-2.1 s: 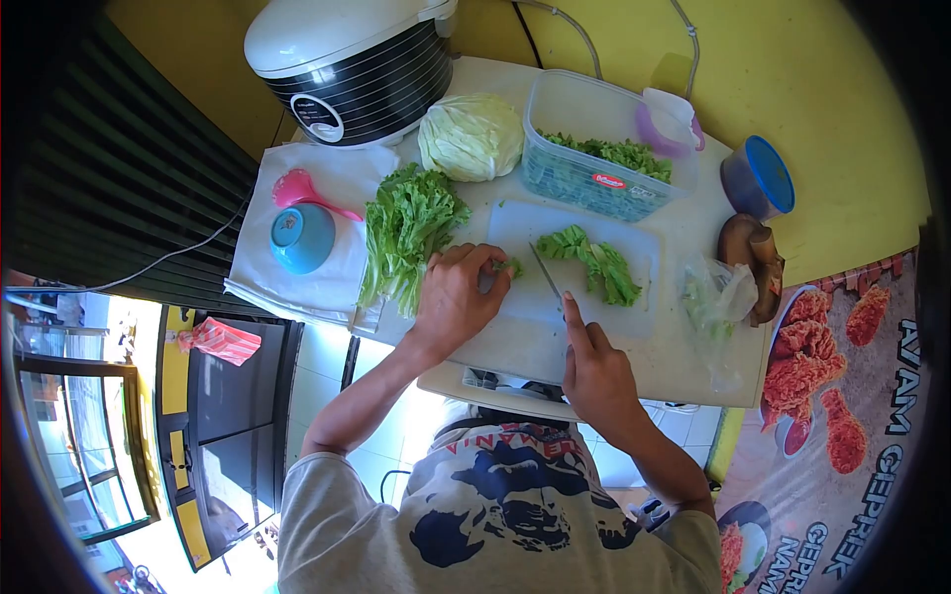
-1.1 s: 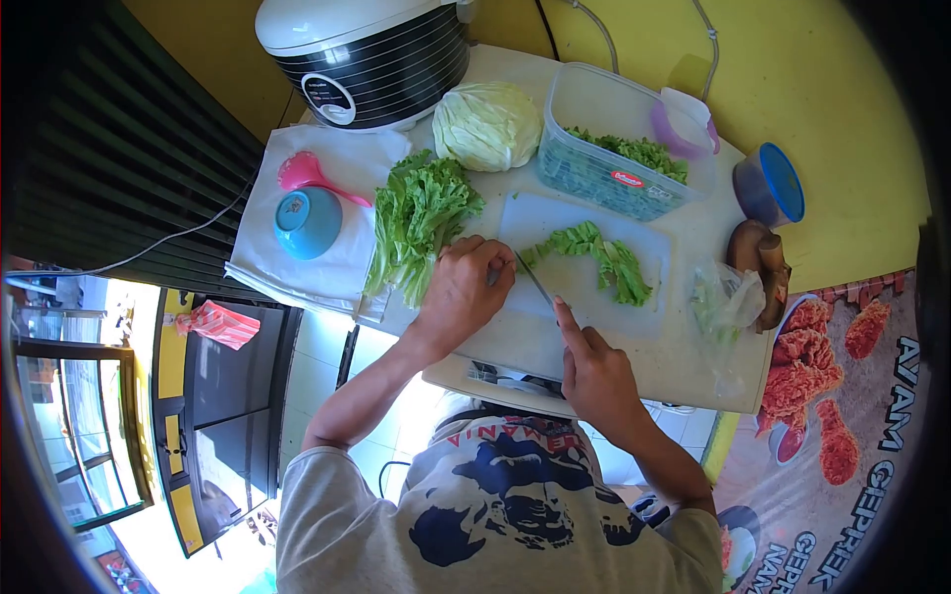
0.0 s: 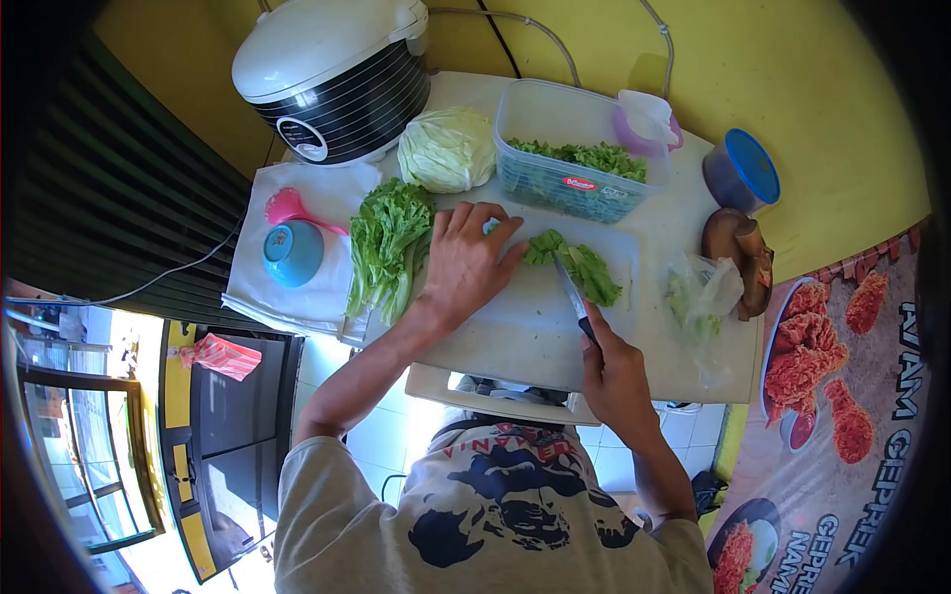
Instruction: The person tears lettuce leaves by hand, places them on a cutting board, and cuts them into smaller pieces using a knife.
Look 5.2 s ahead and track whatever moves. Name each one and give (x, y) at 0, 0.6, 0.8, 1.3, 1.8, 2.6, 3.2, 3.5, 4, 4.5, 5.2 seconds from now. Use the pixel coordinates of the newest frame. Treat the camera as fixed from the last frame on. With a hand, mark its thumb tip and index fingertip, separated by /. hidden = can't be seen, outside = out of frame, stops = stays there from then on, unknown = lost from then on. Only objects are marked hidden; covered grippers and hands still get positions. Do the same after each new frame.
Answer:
kitchen knife with black handle: (575, 296) (583, 297) (581, 293) (547, 305) (558, 306) (551, 303) (557, 306) (549, 317) (546, 309) (554, 306) (543, 314)
long lettuce leaf strip: (538, 249) (518, 285) (529, 284) (510, 282) (524, 282) stops
left hand: (515, 244)/(516, 232) (478, 294)/(474, 277) (522, 300)/(522, 268) (493, 297)/(502, 289) (489, 307)/(519, 289) (489, 310)/(518, 292) (495, 312)/(519, 283) (495, 319)/(515, 293) (493, 318)/(514, 294) (505, 326)/(514, 292) (505, 332)/(508, 291)
right hand: (587, 343)/(587, 300) (593, 348)/(597, 308) (593, 344)/(597, 306) (574, 356)/(563, 310) (587, 356)/(574, 312) (585, 351)/(564, 309) (586, 354)/(574, 313) (579, 365)/(563, 326) (581, 359)/(560, 316) (583, 357)/(571, 311) (574, 367)/(556, 324)

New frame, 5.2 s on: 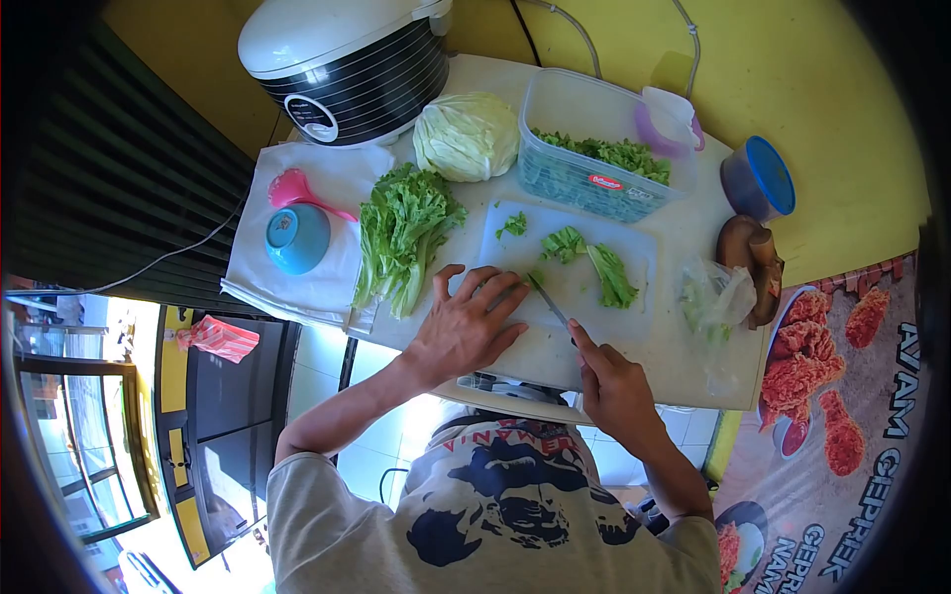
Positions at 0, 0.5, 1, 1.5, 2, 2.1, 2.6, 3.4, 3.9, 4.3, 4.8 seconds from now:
kitchen knife with black handle: (559, 313) (557, 303) (560, 304) (551, 305) (542, 294) (552, 300) (555, 299) (535, 295) (564, 298) (551, 301) (544, 302)
long lettuce leaf strip: (532, 278) (530, 278) (526, 272) (526, 271) (524, 268) (525, 268) (518, 270) stops
left hand: (518, 329)/(524, 288) (513, 324)/(523, 288) (514, 313)/(516, 269) (510, 317)/(516, 280) (507, 316)/(515, 281) (507, 318)/(516, 280) (505, 313)/(513, 269) (501, 316)/(508, 283) (512, 313)/(519, 276) (504, 319)/(508, 282) (502, 320)/(506, 281)
right hand: (586, 368)/(572, 324) (591, 358)/(576, 311) (585, 362)/(577, 311) (577, 361)/(567, 311) (569, 353)/(558, 302) (579, 356)/(569, 305) (577, 357)/(572, 308) (556, 357)/(551, 305) (580, 358)/(578, 307) (570, 361)/(564, 313) (574, 359)/(558, 313)

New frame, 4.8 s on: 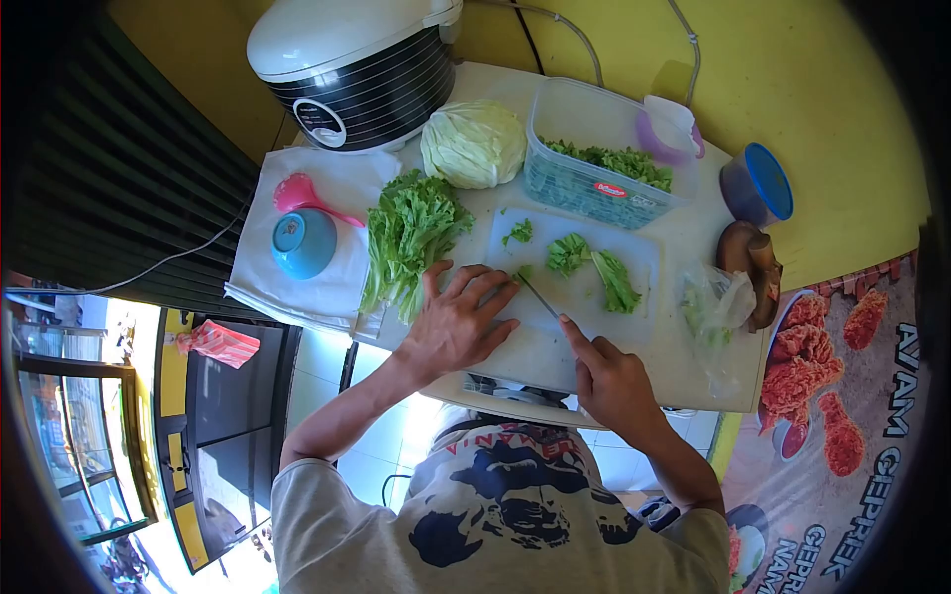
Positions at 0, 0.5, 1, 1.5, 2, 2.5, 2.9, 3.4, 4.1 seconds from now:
kitchen knife with black handle: (550, 307) (543, 298) (551, 303) (535, 314) (535, 310) (569, 299) (590, 299) (584, 299) (585, 305)
long lettuce leaf strip: (520, 275) (518, 272) (515, 282) (513, 280) (513, 277) (533, 264) (553, 265) (572, 251) (572, 251)
left hand: (508, 326)/(513, 287) (509, 324)/(514, 287) (507, 329)/(508, 271) (499, 328)/(503, 288) (497, 328)/(502, 290) (497, 299)/(512, 280) (544, 284)/(549, 259) (558, 242)/(569, 231) (543, 200)/(545, 177)
right hand: (579, 363)/(564, 318) (578, 354)/(560, 308) (574, 361)/(567, 312) (558, 376)/(551, 325) (563, 372)/(551, 318) (589, 360)/(582, 310) (601, 355)/(602, 307) (596, 357)/(595, 309) (593, 367)/(598, 316)

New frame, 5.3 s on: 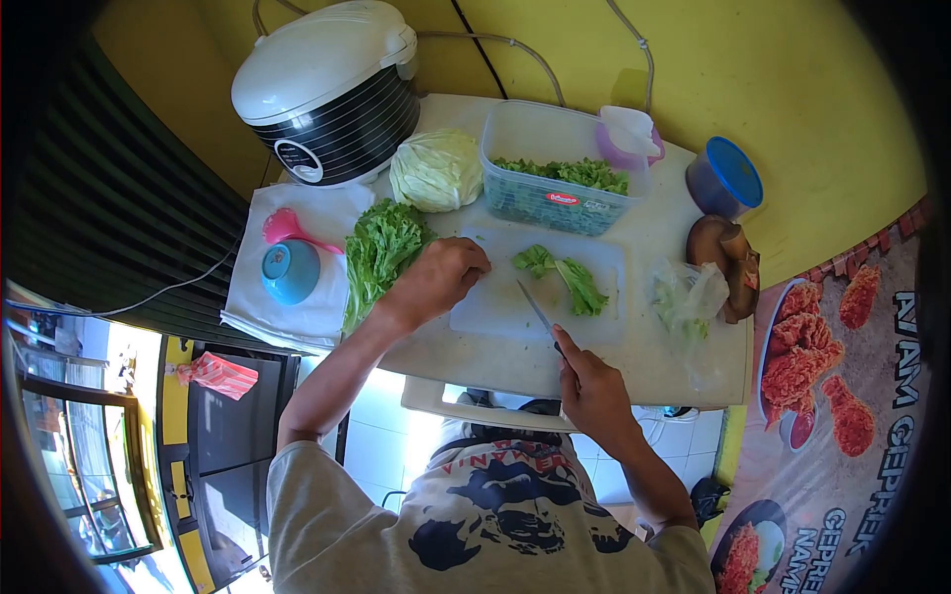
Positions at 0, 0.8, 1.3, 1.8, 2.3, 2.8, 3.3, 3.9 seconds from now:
kitchen knife with black handle: (542, 316) (556, 318) (548, 316) (547, 308) (543, 326) (529, 333) (549, 304) (527, 316)
torn lettuce leaf piece: (535, 258) (533, 259) (508, 273) (498, 269) (507, 274) (491, 251) (503, 278) (496, 287)
left hand: (479, 275)/(487, 267) (532, 259)/(536, 239) (490, 270)/(493, 264) (485, 265)/(488, 270) (500, 253)/(482, 257) (483, 242)/(488, 239) (486, 270)/(491, 261) (479, 294)/(486, 283)

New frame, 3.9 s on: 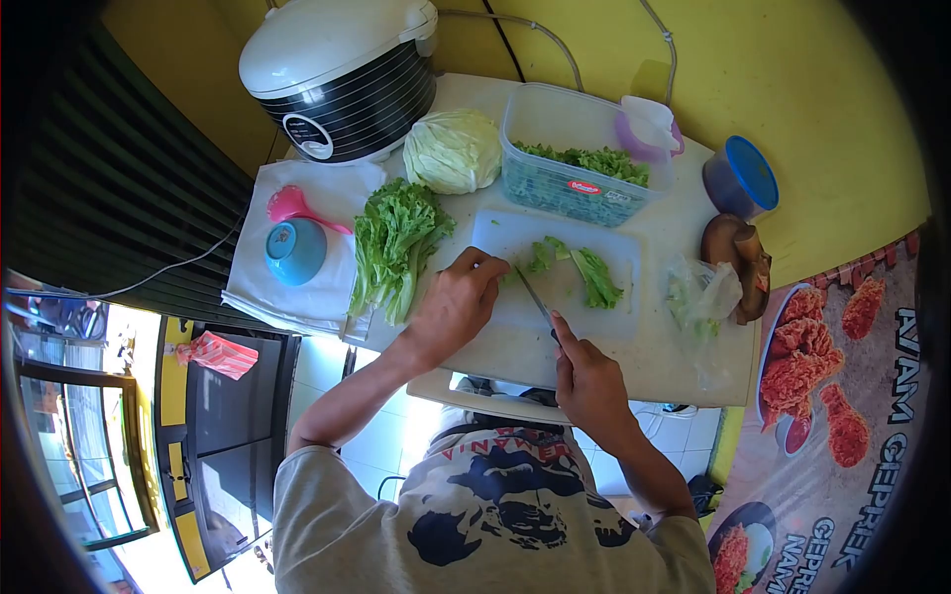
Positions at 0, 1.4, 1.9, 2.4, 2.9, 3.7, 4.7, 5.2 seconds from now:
left hand: (493, 281)/(501, 270) (497, 290)/(507, 266) (494, 298)/(503, 278) (495, 304)/(506, 277) (493, 310)/(497, 281) (492, 312)/(495, 282) (492, 320)/(491, 284) (492, 320)/(489, 285)
right hand: (558, 360)/(556, 312) (567, 349)/(558, 305) (554, 352)/(547, 305) (559, 339)/(554, 291) (555, 354)/(544, 308) stops

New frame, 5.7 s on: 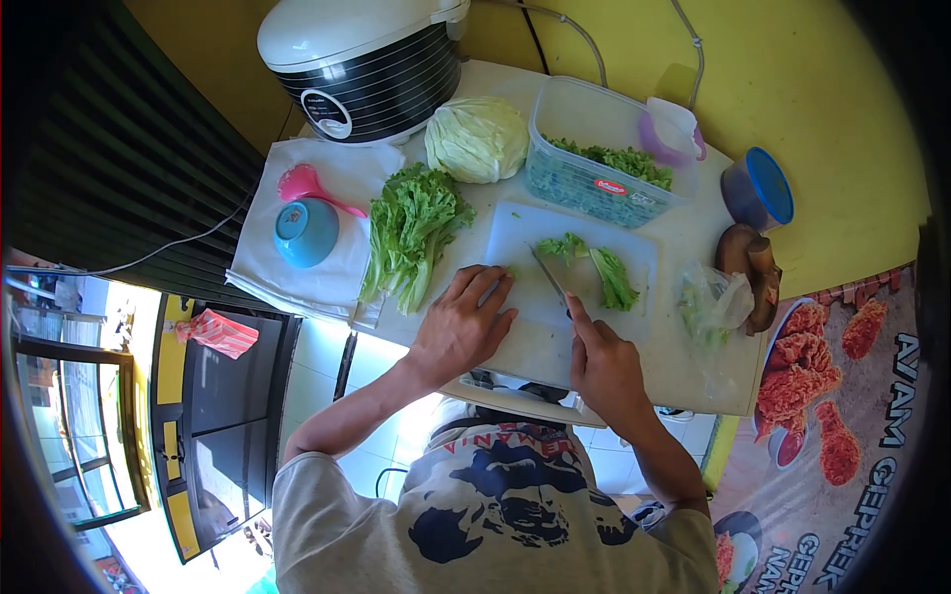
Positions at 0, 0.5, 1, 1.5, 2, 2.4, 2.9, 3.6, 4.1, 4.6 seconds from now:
kitchen knife with black handle: (560, 291) (538, 309) (534, 301) (586, 291) (604, 319) (555, 317) (579, 299) (541, 297) stops
torn lettuce leaf piece: (508, 272) (508, 272) (503, 273) (549, 249) (570, 248) (548, 251) (524, 260) (512, 260) stops
left hand: (508, 316)/(509, 278) (504, 323)/(503, 279) (507, 323)/(504, 281) (527, 299)/(528, 263) (560, 263)/(566, 252) (536, 232)/(544, 223) (522, 271)/(527, 240) (501, 291)/(503, 259) (500, 300)/(501, 271) (499, 303)/(499, 273)
right hand: (575, 341)/(570, 294) (560, 363)/(555, 315) (558, 351)/(548, 302) (595, 346)/(597, 298) (616, 371)/(616, 329) (572, 365)/(568, 321) (590, 344)/(590, 306) (559, 346)/(555, 301) (554, 350)/(552, 304) (551, 348)/(549, 298)

